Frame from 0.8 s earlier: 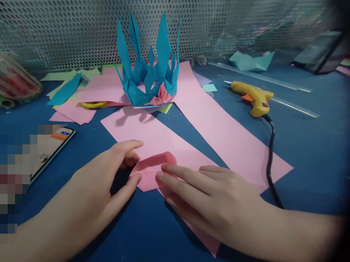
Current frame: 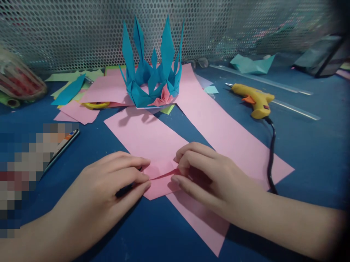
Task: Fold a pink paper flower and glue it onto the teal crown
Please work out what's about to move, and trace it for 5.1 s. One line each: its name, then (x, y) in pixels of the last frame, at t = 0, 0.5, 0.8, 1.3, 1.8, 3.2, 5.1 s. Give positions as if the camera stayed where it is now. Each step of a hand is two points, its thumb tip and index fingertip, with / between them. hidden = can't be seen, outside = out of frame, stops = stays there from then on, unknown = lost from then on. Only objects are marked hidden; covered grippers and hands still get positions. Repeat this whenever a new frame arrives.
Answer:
pink folded paper flower: (162, 179) (161, 183) (162, 185) (161, 186) (161, 185) (163, 177) (168, 175)
left hand: (146, 179)/(151, 183) (147, 177)/(156, 164) (147, 178)/(157, 174) (152, 171)/(146, 187) (150, 169)/(139, 185) (137, 193)/(146, 198) (127, 196)/(150, 198)
right hand: (176, 173)/(185, 181) (180, 176)/(161, 165) (187, 178)/(161, 165) (170, 175)/(169, 186) (174, 173)/(169, 183) (199, 179)/(194, 195) (196, 185)/(195, 196)

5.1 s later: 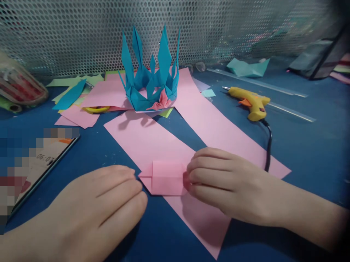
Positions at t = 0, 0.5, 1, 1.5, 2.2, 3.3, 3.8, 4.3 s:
pink folded paper flower: (167, 178) (166, 175) (162, 178) (164, 178) (162, 173) stops
left hand: (126, 199)/(149, 201) (146, 188)/(159, 177) (158, 197)/(157, 182) (159, 185)/(158, 184) (153, 176)/(154, 183) (136, 205)/(153, 194) (132, 205)/(146, 199) (125, 196)/(154, 191)
right hand: (193, 188)/(193, 199) (204, 173)/(198, 192) (175, 190)/(169, 187) (174, 186)/(172, 191) (172, 171)/(180, 183) (177, 169)/(172, 177) (180, 170)/(167, 173) (171, 171)/(159, 161)

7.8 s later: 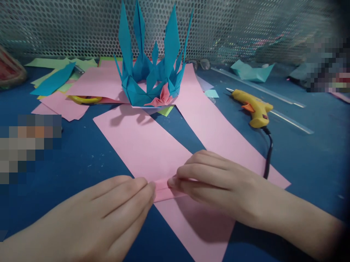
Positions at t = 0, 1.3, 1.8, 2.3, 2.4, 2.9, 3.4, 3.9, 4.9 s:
left hand: (126, 227)/(156, 208) (139, 229)/(156, 204) unknown
right hand: (182, 184)/(176, 192) (194, 191)/(177, 196) (182, 195)/(164, 189) (181, 194)/(159, 188) (183, 193)/(166, 194) (189, 196)/(163, 189) (188, 197)/(164, 190) (198, 190)/(191, 203) (179, 204)/(168, 207)

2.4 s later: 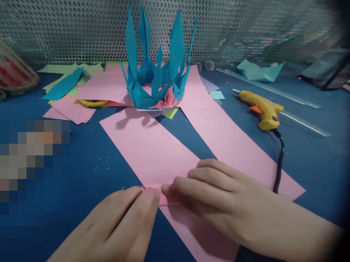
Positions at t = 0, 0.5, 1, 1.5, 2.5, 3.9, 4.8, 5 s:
pink folded paper flower: (162, 195) (164, 196) (165, 195) (172, 194) (166, 195) (173, 248) (178, 206) (181, 201)
left hand: (143, 244)/(158, 199) (136, 235)/(160, 201) (138, 226)/(160, 202) (132, 233)/(158, 200) (139, 228)/(163, 203) (162, 219)/(171, 235) (150, 208)/(163, 228) (162, 210)/(165, 209)
right hand: (190, 198)/(171, 198) (196, 201)/(168, 192) (195, 202)/(170, 194) (205, 195)/(198, 208) (186, 210)/(174, 211) (179, 256)/(185, 231) (191, 221)/(204, 238) unknown

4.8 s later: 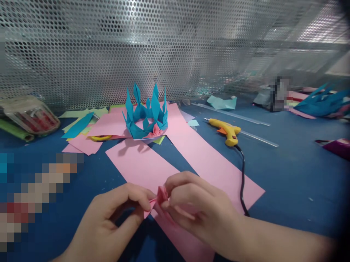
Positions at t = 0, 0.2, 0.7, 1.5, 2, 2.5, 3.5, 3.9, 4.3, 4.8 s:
pink folded paper flower: (159, 198) (159, 193) (159, 215) (158, 208) (158, 213) (164, 215) (162, 214) (162, 214) (157, 206) (151, 201)
left hand: (144, 205)/(151, 211) (151, 203)/(152, 201) (156, 215)/(160, 200) (156, 212)/(163, 195) (152, 214)/(166, 190) (156, 215)/(163, 206) (155, 216)/(159, 206) (158, 222)/(163, 207) (154, 204)/(151, 187) (150, 186)/(147, 178)
right hand: (166, 205)/(169, 208) (169, 205)/(160, 204) (175, 222)/(160, 222) (166, 208)/(154, 213) (170, 215)/(158, 210) (178, 216)/(164, 219) (168, 218)/(163, 223) (164, 217)/(163, 222) (164, 211)/(160, 210) (165, 210)/(147, 191)

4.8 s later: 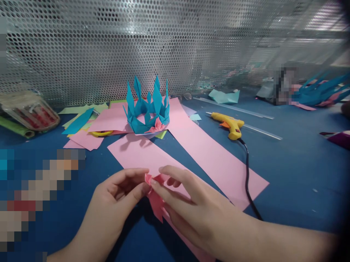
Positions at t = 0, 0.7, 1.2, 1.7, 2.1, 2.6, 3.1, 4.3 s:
pink folded paper flower: (155, 194) (169, 199) (167, 200) (166, 196) (160, 195) (155, 198) (157, 204) (169, 197)
left hand: (154, 179)/(151, 171) (159, 200)/(153, 179) (165, 198)/(154, 171) (159, 191)/(150, 165) (160, 191)/(144, 162) (160, 187)/(146, 162) (166, 191)/(157, 165) (174, 187)/(170, 155)
right hand: (170, 201)/(151, 184) (179, 199)/(169, 198) (186, 207)/(167, 206) (173, 199)/(169, 203) (168, 199)/(159, 193) (165, 195)/(161, 181) (158, 212)/(164, 205) (175, 184)/(176, 198)

